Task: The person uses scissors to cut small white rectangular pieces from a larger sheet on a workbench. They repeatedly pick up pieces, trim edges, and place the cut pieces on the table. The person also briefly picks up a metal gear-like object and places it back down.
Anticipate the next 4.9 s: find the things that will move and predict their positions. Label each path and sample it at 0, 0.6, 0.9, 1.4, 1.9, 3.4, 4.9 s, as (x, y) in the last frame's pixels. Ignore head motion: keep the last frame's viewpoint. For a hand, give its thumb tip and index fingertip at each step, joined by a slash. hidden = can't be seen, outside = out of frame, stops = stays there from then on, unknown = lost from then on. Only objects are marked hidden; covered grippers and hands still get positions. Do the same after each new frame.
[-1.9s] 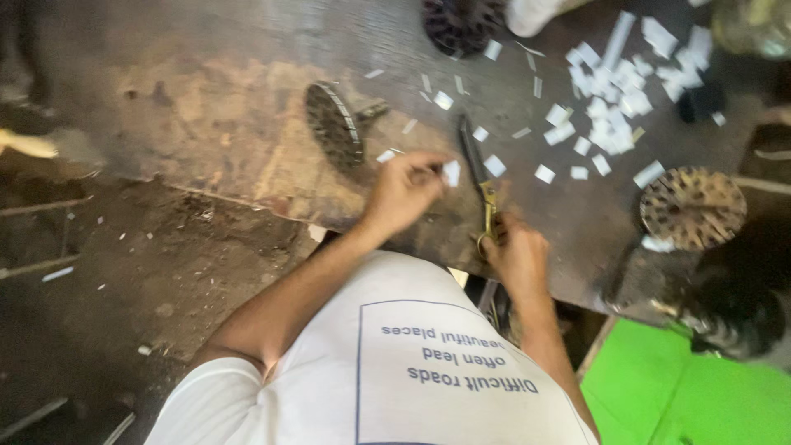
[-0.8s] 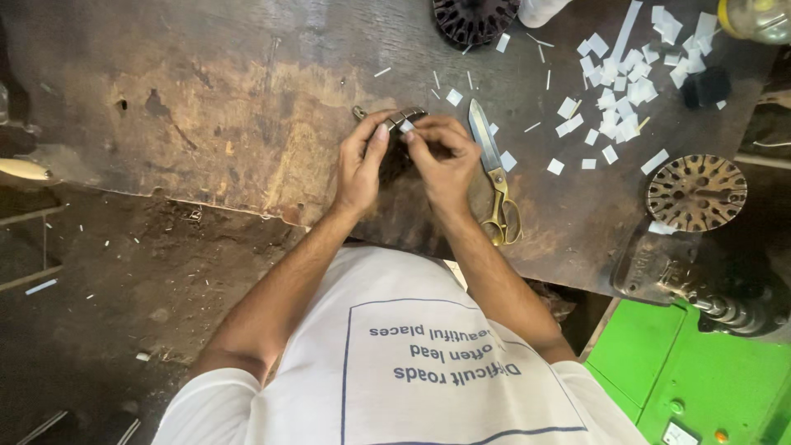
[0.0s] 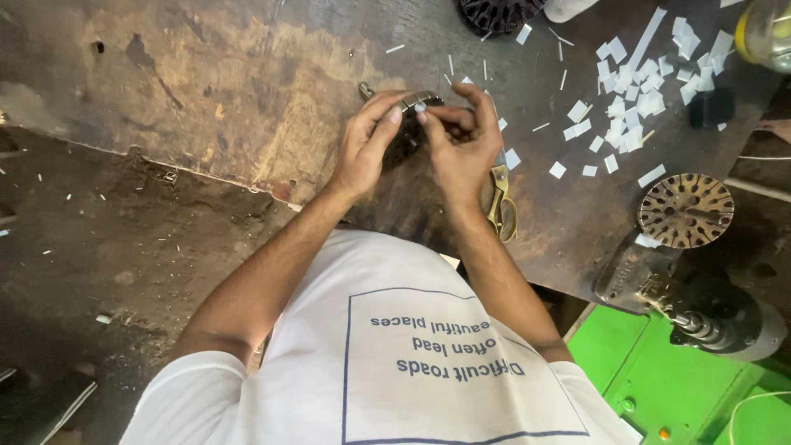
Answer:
brass-handled scissors: (499, 177) (499, 177) (499, 177) (501, 175) (442, 171) (480, 137) (470, 97)
small white paper piece: (419, 108) (419, 108) (431, 115) (407, 83) (407, 88) (435, 123) (401, 112)
left hand: (398, 114)/(412, 100) (398, 111)/(411, 98) (414, 115)/(413, 85) (407, 83)/(409, 68) (406, 88)/(407, 73) (428, 131)/(433, 122) (388, 104)/(393, 83)
right hand: (427, 116)/(455, 89) (430, 107)/(455, 77) (443, 114)/(473, 97) (496, 226)/(506, 202) (435, 220)/(448, 213) (473, 184)/(476, 167) (412, 114)/(447, 76)

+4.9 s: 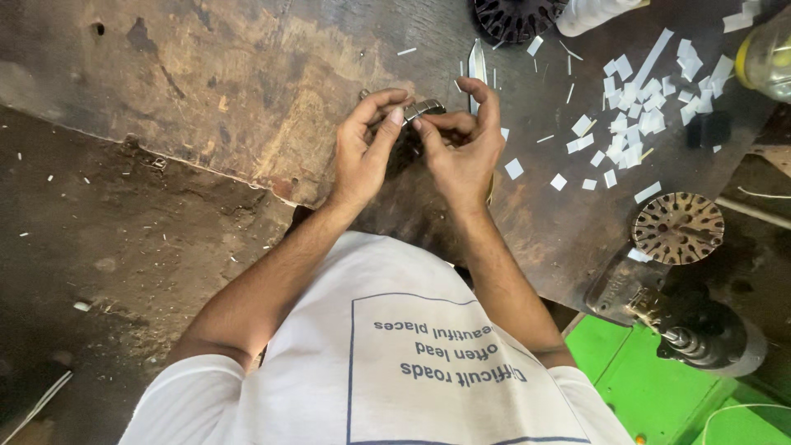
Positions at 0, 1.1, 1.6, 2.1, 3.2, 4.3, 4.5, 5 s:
brass-handled scissors: (478, 105) (478, 105) (478, 105) (478, 105) (455, 193) (436, 194) (437, 180) (454, 135)
slotted metal disc with shaft: (410, 130) (413, 129) (426, 133) (428, 143) (434, 71) (434, 71) (434, 71) (430, 121)
small white paper piece: (409, 121) hidden (432, 118) (452, 137) (470, 107) (444, 113) (438, 122) (453, 170)
left hand: (398, 113)/(403, 92) (435, 145)/(422, 96) (420, 119)/(406, 64) (429, 117)/(438, 101) (464, 116)/(469, 88) (439, 121)/(442, 100) (431, 129)/(438, 110) (409, 122)/(410, 101)
right hand: (420, 124)/(458, 88) (452, 133)/(448, 124) (449, 126)/(451, 120) (464, 136)/(462, 139) (450, 254)/(467, 248) (436, 236)/(453, 239) (436, 213)/(446, 216) (456, 172)/(463, 158)

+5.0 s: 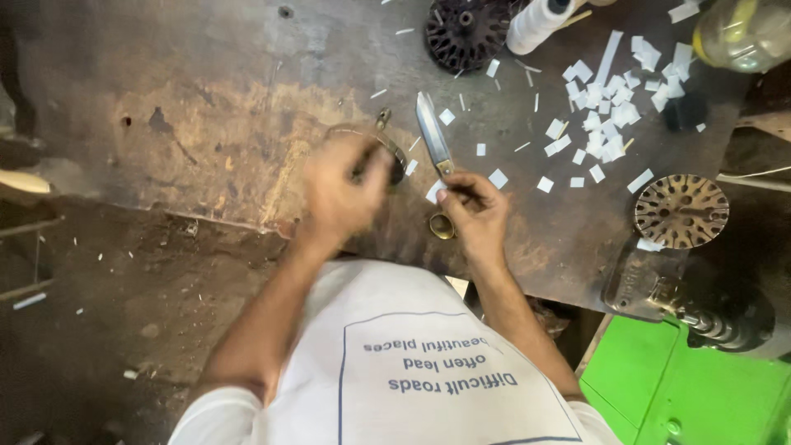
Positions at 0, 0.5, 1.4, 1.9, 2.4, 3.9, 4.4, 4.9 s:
brass-handled scissors: (444, 164) (444, 164) (444, 164) (444, 164) (444, 164) (444, 164) (444, 164) (446, 203)
slotted metal disc with shaft: (373, 155) (362, 158) (352, 151) (352, 153) (350, 149) (362, 150) (320, 92) (320, 92)
small white paper piece: (436, 192) (393, 149) (373, 140) hidden hidden (377, 137) (397, 140) (410, 134)
left hand: (382, 155)/(379, 136) (354, 135)/(359, 129) (379, 151)/(369, 134) (385, 160)/(375, 150) (380, 160)/(364, 127) (368, 154)/(362, 104) (390, 131)/(388, 119) (403, 133)/(401, 123)
right hand: (440, 192)/(444, 178) (394, 161)/(396, 151) (393, 127)/(391, 120) (398, 148)/(393, 140) (396, 152)/(391, 146) (387, 135)/(393, 135) (431, 171)/(440, 155) (456, 224)/(462, 233)

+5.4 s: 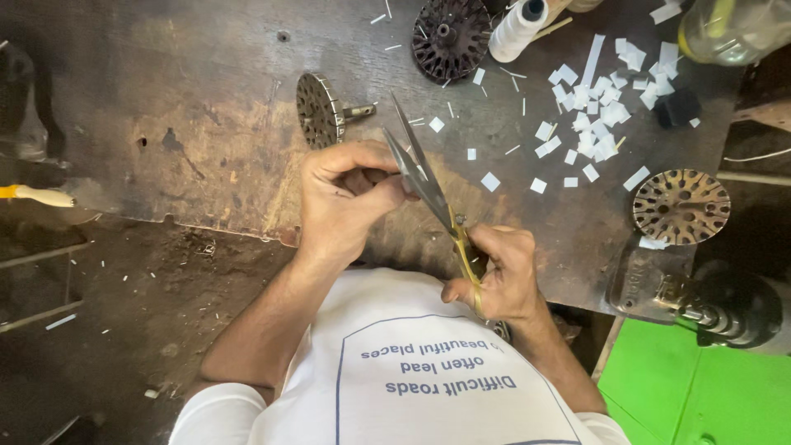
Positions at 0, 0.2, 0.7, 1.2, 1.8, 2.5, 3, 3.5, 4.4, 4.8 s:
brass-handled scissors: (456, 227) (455, 228) (456, 237) (449, 230) (431, 188) (431, 188) (431, 188) (431, 192) (467, 243) (458, 230)
small white paper piece: (409, 184) (406, 185) (408, 194) (410, 194) (393, 200) (431, 191) (452, 203) (444, 197) (445, 162) (435, 152)
small white paper piece: hidden hidden hidden hidden hidden (502, 132) (454, 203) (445, 197) (446, 162) (436, 152)
left hand: (405, 184)/(402, 167) (402, 186)/(396, 169) (404, 193)/(398, 181) (402, 192)/(397, 182) (390, 200)/(396, 190) (426, 192)/(427, 181) (443, 203)/(444, 182) (434, 203)/(437, 180) (436, 173)/(434, 143) (426, 158)/(424, 136)
right hand: (443, 302)/(489, 265) (446, 303)/(490, 267) (437, 296)/(483, 272) (433, 274)/(475, 270) (487, 186)/(480, 174) (507, 144)/(509, 130) (456, 217)/(468, 197) (448, 239)/(448, 211) (514, 304)/(463, 285) (499, 290)/(456, 275)

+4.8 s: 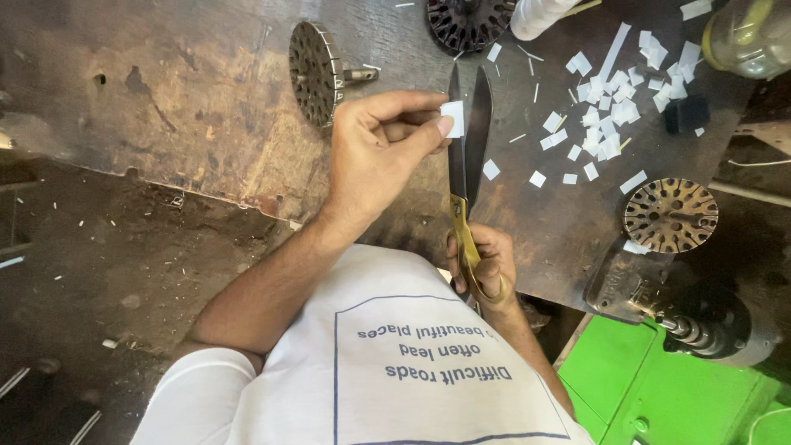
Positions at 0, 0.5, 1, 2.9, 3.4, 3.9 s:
brass-handled scissors: (459, 206) (455, 208) (537, 109) hidden hidden hidden
small white paper piece: (452, 119) (450, 123) (451, 154) hidden hidden hidden
small white paper piece: (454, 119) (452, 123) (452, 154) hidden hidden hidden
left hand: (443, 124)/(443, 99) (442, 126)/(443, 104) (441, 155)/(447, 133) unknown
right hand: (496, 272)/(449, 252) (451, 254)/(451, 257) (472, 179)/(487, 164) (459, 310)/(460, 305) (477, 326)/(489, 317) (494, 298)/(500, 289)

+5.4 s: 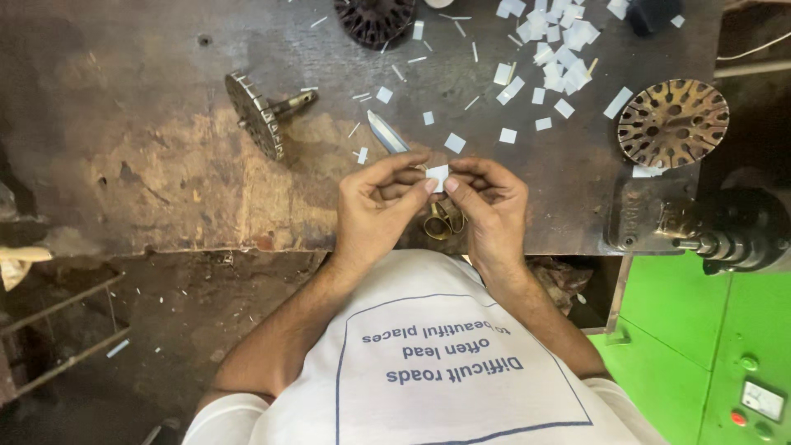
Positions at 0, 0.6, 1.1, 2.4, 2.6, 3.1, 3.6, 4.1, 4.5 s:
brass-handled scissors: (414, 171) (421, 176) (463, 205) (446, 212) (447, 211) (475, 101) (534, 88) (475, 207) (482, 245)
small white paper piece: (436, 178) (431, 174) (406, 152) (397, 140) (396, 146) (428, 213) (439, 195) (421, 182) (418, 185)
small white paper piece: (438, 177) (432, 174) (408, 151) (398, 140) (397, 146) (428, 213) (439, 195) (421, 182) (418, 185)
left hand: (427, 186)/(425, 159) (422, 183)/(418, 160) (399, 162)/(390, 136) (390, 154)/(379, 125) (391, 156)/(379, 131) (408, 217)/(423, 174) (414, 214)/(410, 196) (401, 194)/(394, 184) (400, 198)/(390, 183)
right hand: (450, 183)/(452, 166) (445, 222)/(440, 191) (498, 248)/(468, 245) (440, 263)/(459, 266) (445, 250)/(457, 254) (444, 201)/(458, 170) (457, 189)/(479, 166) (499, 273)/(477, 253) (509, 314)/(484, 279)

